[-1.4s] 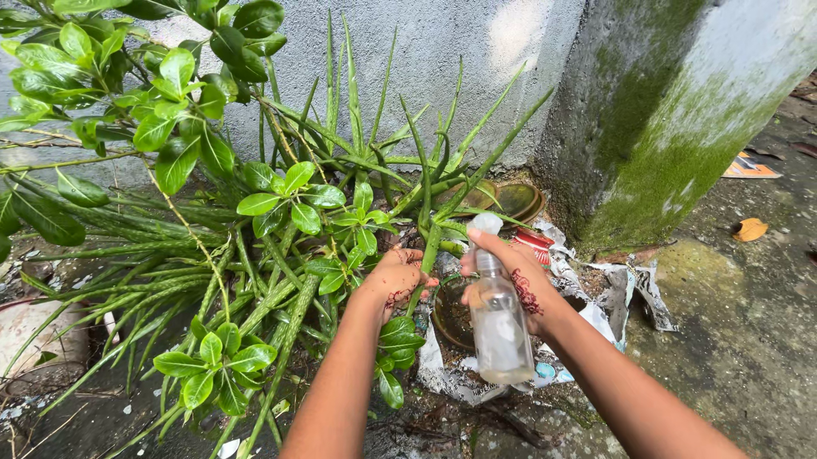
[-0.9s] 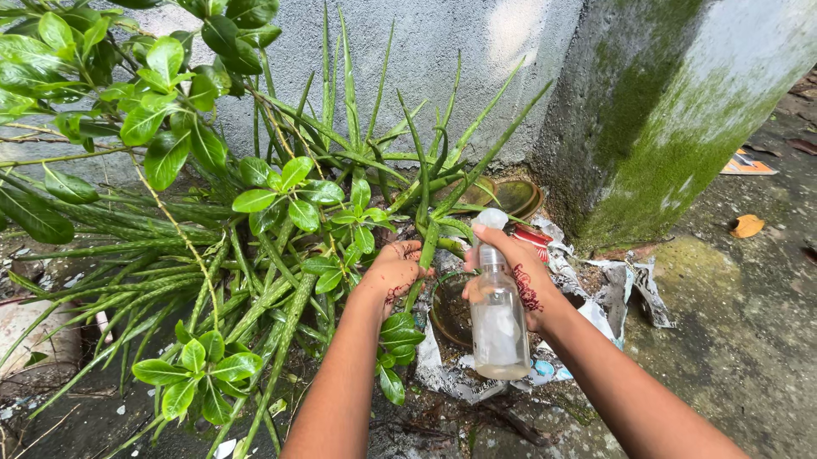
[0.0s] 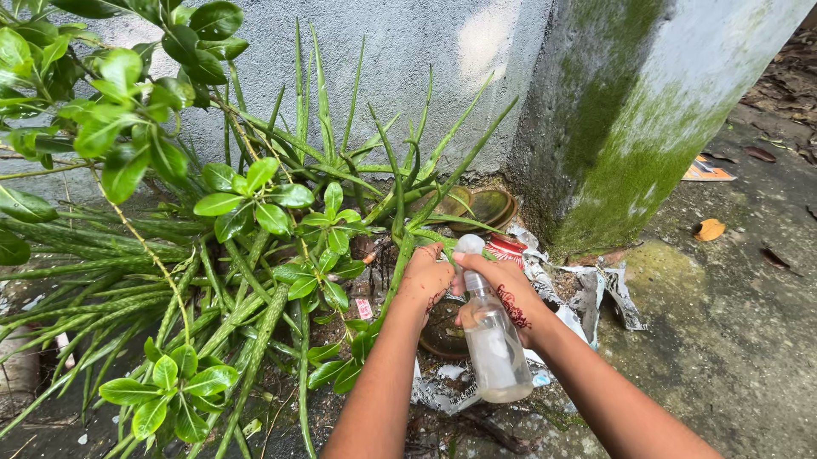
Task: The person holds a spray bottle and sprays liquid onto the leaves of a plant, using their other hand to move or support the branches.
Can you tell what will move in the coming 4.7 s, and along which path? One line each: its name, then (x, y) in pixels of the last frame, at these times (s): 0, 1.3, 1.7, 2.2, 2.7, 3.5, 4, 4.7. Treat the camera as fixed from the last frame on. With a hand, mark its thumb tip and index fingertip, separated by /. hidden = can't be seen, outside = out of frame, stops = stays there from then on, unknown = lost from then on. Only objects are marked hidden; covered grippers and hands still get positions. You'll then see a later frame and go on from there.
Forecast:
clear plastic spray bottle: (490, 331) (492, 335) (490, 333) (502, 337) (529, 354) (556, 368) (580, 380) (558, 358)
left hand: (445, 272)/(438, 242) (438, 267)/(446, 259) (433, 271)/(443, 262) (451, 281)/(455, 272) (457, 286)/(458, 270) (471, 289)/(450, 256) stops
right hand: (462, 258)/(459, 282) (463, 261)/(462, 284) (471, 258)/(466, 273) (474, 262)/(471, 287) (490, 283)/(487, 310) (510, 294)/(505, 318) (528, 305)/(532, 336) (514, 287)/(512, 312)

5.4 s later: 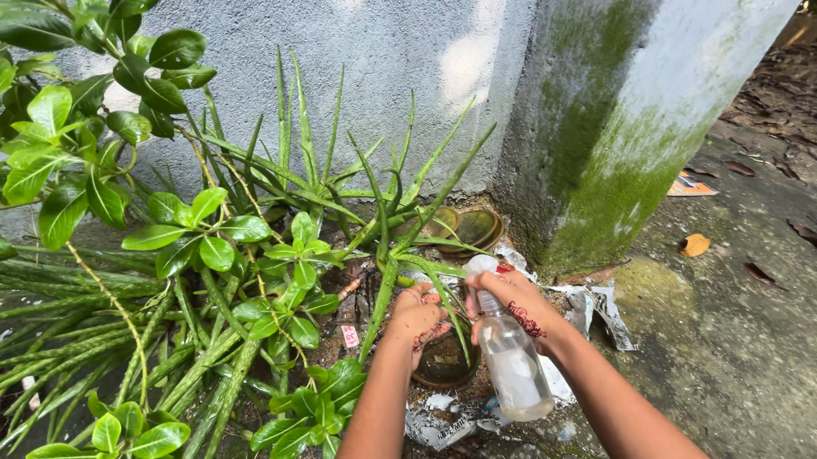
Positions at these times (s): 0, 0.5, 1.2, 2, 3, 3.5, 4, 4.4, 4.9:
clear plastic spray bottle: (508, 351) (503, 346) (478, 345) (457, 371) (463, 380) (465, 370) (472, 352) (484, 353) (485, 354)
left hand: (444, 313)/(435, 284) (451, 311)/(450, 285) (375, 286)/(373, 265) (383, 303)/(385, 290) (381, 299)/(386, 287) (382, 299)/(386, 287) (385, 299)/(387, 286) (390, 298)/(390, 287) (392, 298)/(395, 285)
right hand: (472, 279)/(469, 305) (474, 272)/(469, 297) (442, 266)/(443, 294) (411, 295)/(411, 318) (401, 313)/(418, 342) (415, 305)/(423, 329) (436, 277)/(437, 304) (444, 275)/(449, 304) (446, 275)/(449, 302)

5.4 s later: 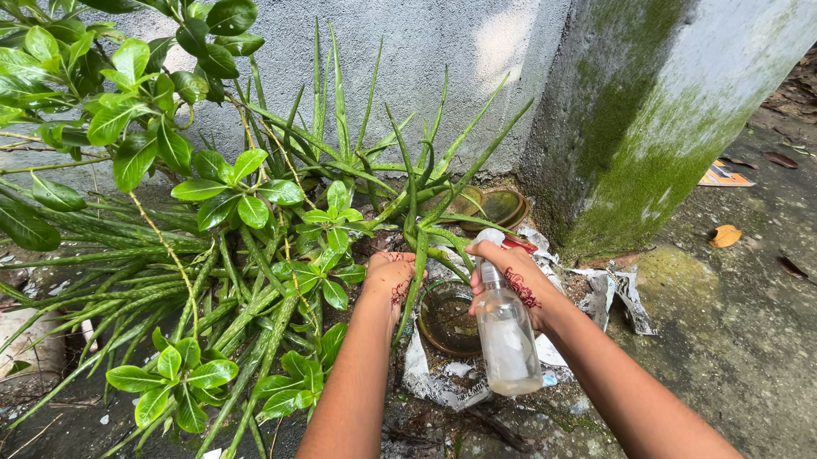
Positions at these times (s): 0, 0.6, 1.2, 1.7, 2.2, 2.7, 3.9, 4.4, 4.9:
clear plastic spray bottle: (504, 324) (483, 301) (453, 283) (437, 297) (468, 368) (452, 364) (453, 347) (451, 340) (453, 339)
left hand: (415, 270)/(419, 259) (447, 251)/(428, 224) (476, 261)/(461, 189) (452, 243)/(436, 235) (499, 311)/(489, 306) (484, 319)/(454, 309) (475, 292)/(462, 289) (471, 290)/(453, 288) (469, 286)/(451, 282)
right hand: (471, 247)/(471, 271) (467, 224)/(465, 241) (428, 227)/(446, 225) (493, 231)/(499, 223) (487, 258)/(478, 270) (484, 253)/(474, 272) (483, 254)/(470, 267) (426, 359)/(431, 325) (336, 338)/(342, 308)

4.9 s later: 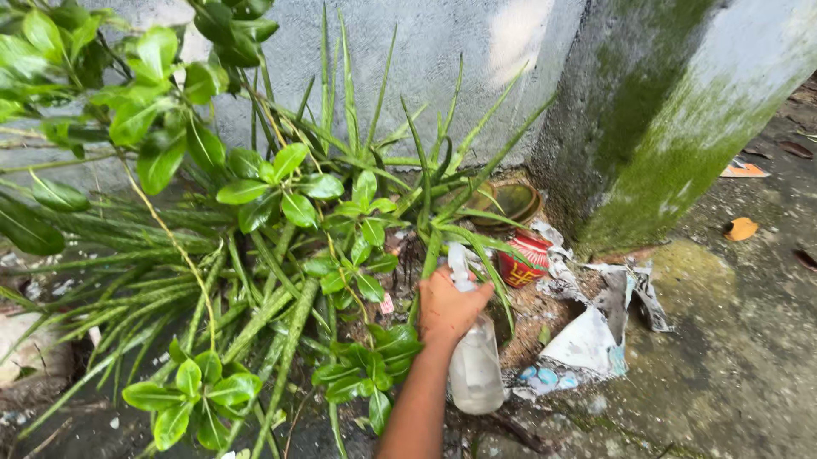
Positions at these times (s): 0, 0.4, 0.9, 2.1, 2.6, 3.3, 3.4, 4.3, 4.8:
clear plastic spray bottle: (471, 342) (478, 333) (478, 351) (462, 366) (471, 389) (482, 403) (489, 413) (482, 396) (467, 419)
left hand: (488, 287)/(468, 283) (496, 280)/(476, 278) (499, 289)/(477, 289) (494, 314)/(470, 308) (500, 332)/(480, 331) (508, 335)/(476, 337) (516, 343)/(486, 340) (511, 331)/(479, 327) (498, 360)/(477, 357)
right hand: (362, 346)/(365, 314) (358, 366)/(357, 332) (441, 355)/(432, 322) (508, 252)/(493, 272) (480, 276)/(469, 274) (480, 275)/(471, 271) (484, 272)/(476, 268) (483, 283)/(471, 282) (489, 283)/(471, 279)

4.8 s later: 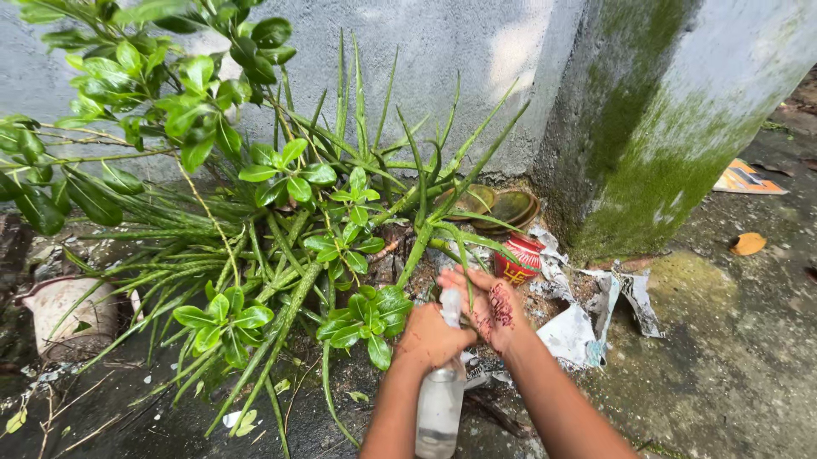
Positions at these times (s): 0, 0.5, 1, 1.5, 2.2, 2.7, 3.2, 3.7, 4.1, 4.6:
clear plastic spray bottle: (442, 385) (440, 373) (438, 371) (441, 367) (445, 378) (440, 377) (439, 383) (443, 352) (473, 323) (466, 362)
left hand: (472, 335)/(456, 335) (473, 325)/(454, 318) (466, 325)/(451, 320) (468, 318)/(456, 311) (476, 332)/(461, 326) (470, 329)/(458, 321) (474, 342)/(458, 339) (468, 299)/(457, 295) (482, 256)/(452, 257) (494, 321)/(446, 293)
right hand: (471, 271)/(457, 268) (476, 272)/(457, 274) (479, 274)/(456, 277) (479, 270)/(457, 276) (485, 264)/(456, 272) (483, 266)/(456, 274) (491, 263)/(461, 270) (475, 267)/(473, 269) (476, 311)/(463, 244) (455, 347)/(447, 293)

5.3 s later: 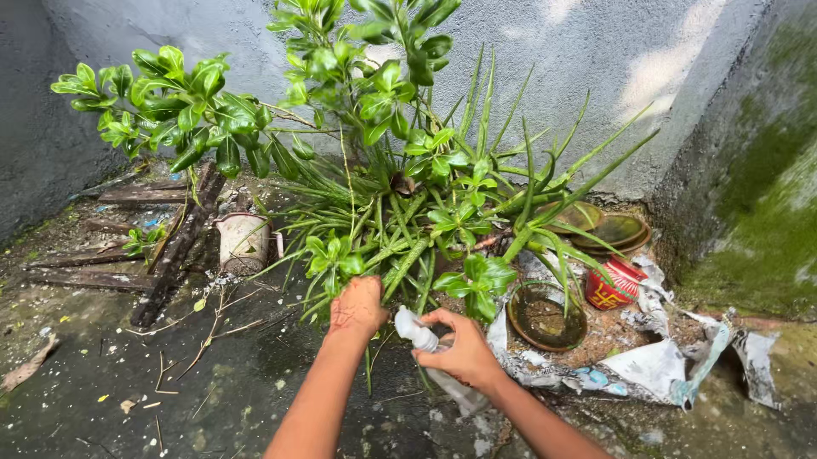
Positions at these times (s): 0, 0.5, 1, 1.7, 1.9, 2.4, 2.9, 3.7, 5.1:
clear plastic spray bottle: (449, 368) (450, 375) (440, 386) (439, 384) (439, 384) (434, 387) (445, 380) (449, 375) (451, 366)
left hand: (387, 315)/(379, 296) (377, 314)/(381, 306) (375, 321)/(384, 314) (362, 325)/(384, 305) (360, 324)/(383, 300) (364, 323)/(385, 302) (366, 317)/(378, 310) (385, 329)/(392, 298) (400, 307)/(401, 297)
right hand: (416, 360)/(419, 325) (419, 356)/(410, 338) (401, 371)/(386, 349) (406, 368)/(392, 352) (406, 369)/(393, 354) (403, 367)/(386, 349) (407, 359)/(396, 337) (421, 346)/(411, 333) (421, 337)/(421, 326)

